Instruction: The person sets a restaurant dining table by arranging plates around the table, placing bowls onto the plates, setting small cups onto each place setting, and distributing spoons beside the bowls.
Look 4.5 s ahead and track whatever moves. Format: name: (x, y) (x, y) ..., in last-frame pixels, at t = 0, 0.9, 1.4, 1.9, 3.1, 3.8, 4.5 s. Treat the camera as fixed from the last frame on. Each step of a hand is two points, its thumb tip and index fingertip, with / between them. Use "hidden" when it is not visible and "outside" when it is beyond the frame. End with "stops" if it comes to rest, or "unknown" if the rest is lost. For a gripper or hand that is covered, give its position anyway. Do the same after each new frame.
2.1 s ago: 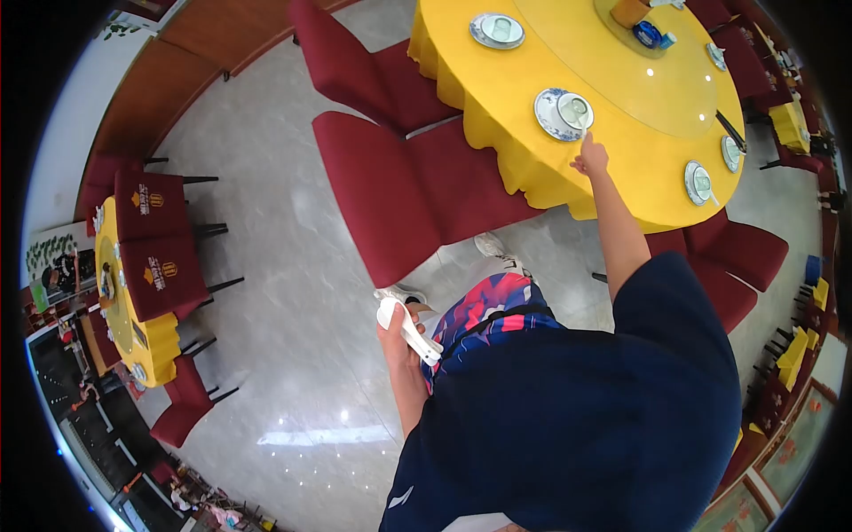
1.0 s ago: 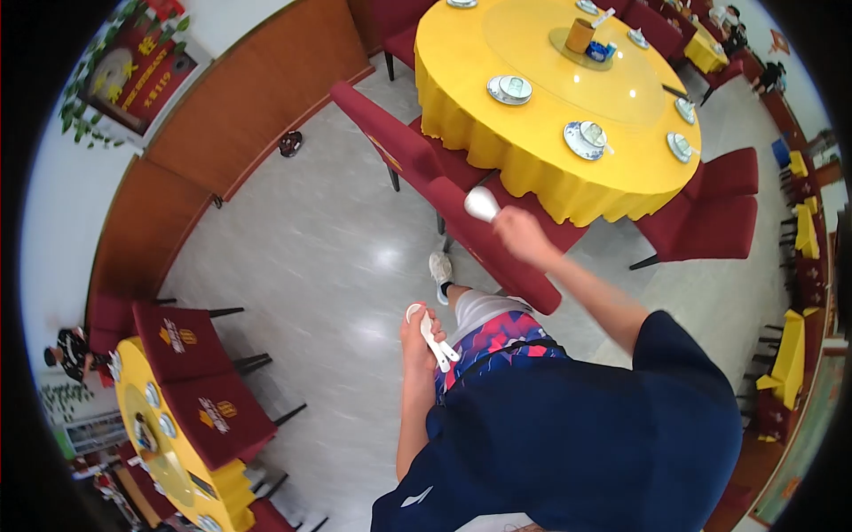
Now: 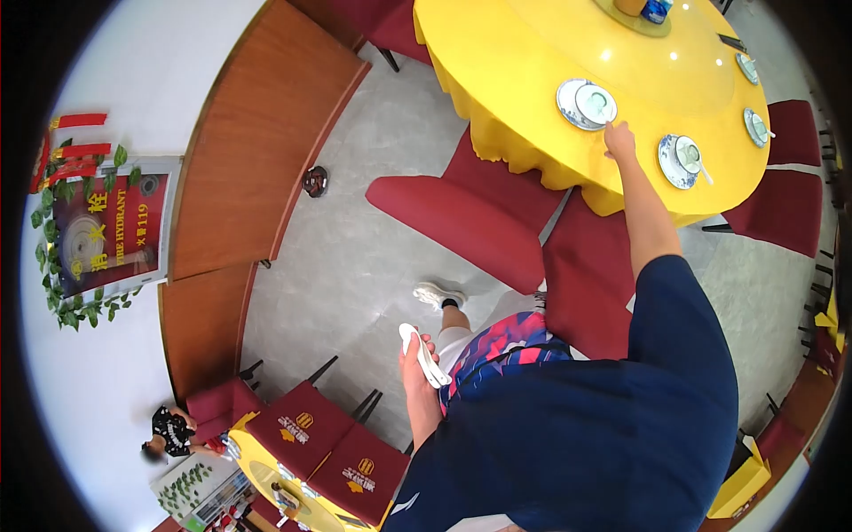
white ceramic spoon: hidden hidden (300, 67) outside outside stops
white ceramic spoons: (422, 354) (271, 221) (262, 130) (293, 51) outside outside outside
left hand: (412, 334)/(414, 329) (265, 209)/(271, 210) (262, 107)/(266, 111) (290, 42)/(304, 38) outside outside outside
right hand: (608, 122)/(617, 128) (267, 249)/(285, 245) (295, 87)/(301, 95) outside outside outside outside

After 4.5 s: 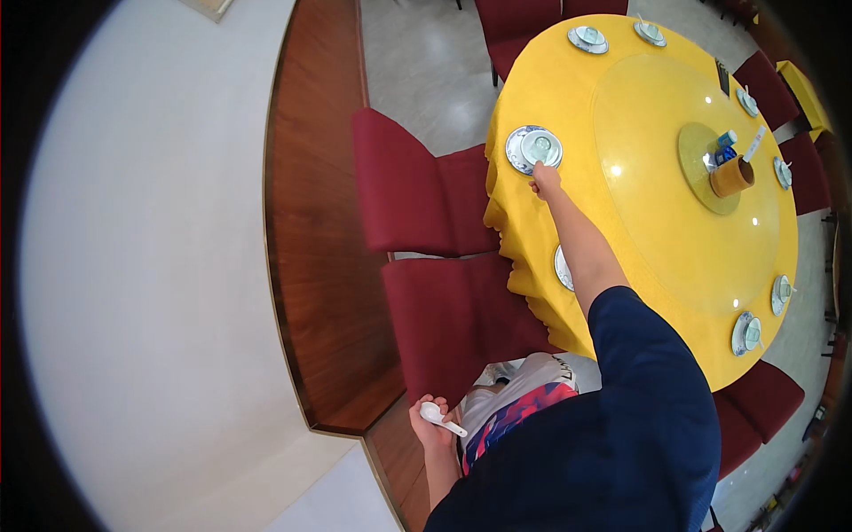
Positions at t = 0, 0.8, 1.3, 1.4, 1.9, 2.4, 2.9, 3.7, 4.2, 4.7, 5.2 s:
white ceramic spoons: (438, 418) (497, 453) (602, 506) (620, 516) outside (717, 520) (755, 491) (806, 425) hidden hidden hidden
left hand: (417, 400)/(429, 397) (496, 429)/(506, 435) (617, 497)/(621, 499) (634, 510)/(635, 511) outside (727, 511)/(724, 512) (762, 484)/(760, 486) (807, 413)/(806, 416) (829, 361)/(829, 365) unknown
right hand: (539, 162)/(534, 172) (496, 464)/(493, 466) (600, 513)/(594, 510) (613, 523)/(609, 519) outside (711, 529)/(708, 527) (750, 499)/(747, 499) (805, 431)/(802, 432) unknown

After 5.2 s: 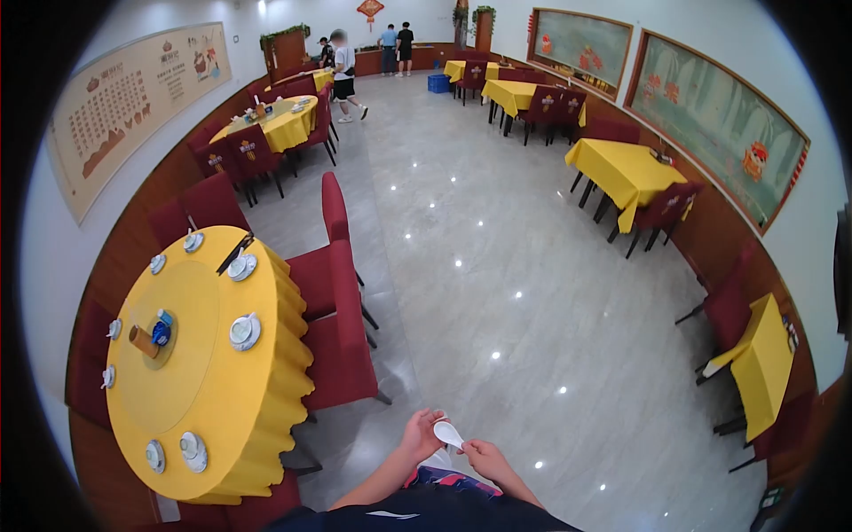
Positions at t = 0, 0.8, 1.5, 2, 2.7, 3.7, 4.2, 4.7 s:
white ceramic spoons: (449, 434) (455, 225) (410, 170) (362, 146) (297, 136) (219, 155) (177, 169) (148, 194)
left hand: (426, 410)/(442, 414) (434, 217)/(446, 219) (420, 170)/(422, 177) (357, 145)/(359, 148) (293, 136)/(294, 138) (218, 157)/(220, 157) (177, 186)/(177, 188) (154, 204)/(153, 205)
right hand: (465, 443)/(460, 449) (467, 225)/(465, 234) (421, 168)/(422, 174) (369, 141)/(371, 145) (302, 132)/(304, 134) (223, 150)/(225, 151) (181, 165)/(183, 167) (151, 189)/(152, 192)

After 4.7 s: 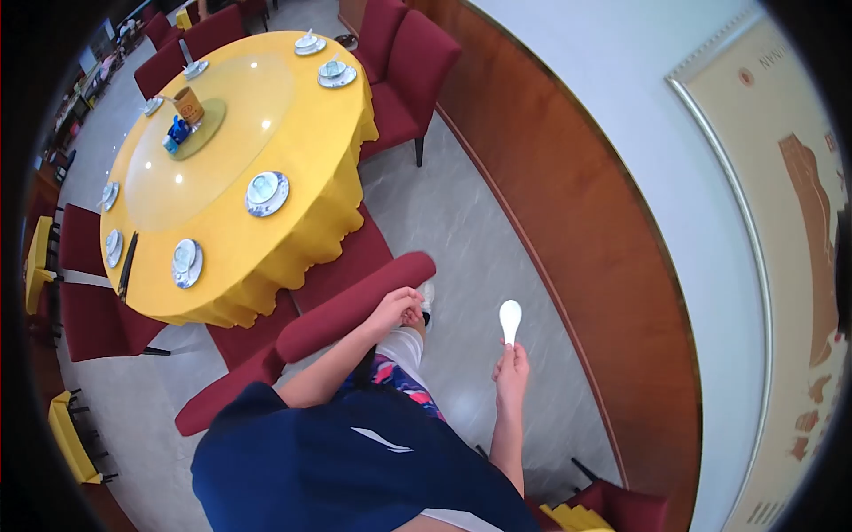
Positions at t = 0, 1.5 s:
white ceramic spoons: (510, 321) (264, 186)
left hand: (415, 301)/(420, 300) (453, 299)/(441, 294)
right hand: (512, 346)/(503, 342) (270, 185)/(276, 186)

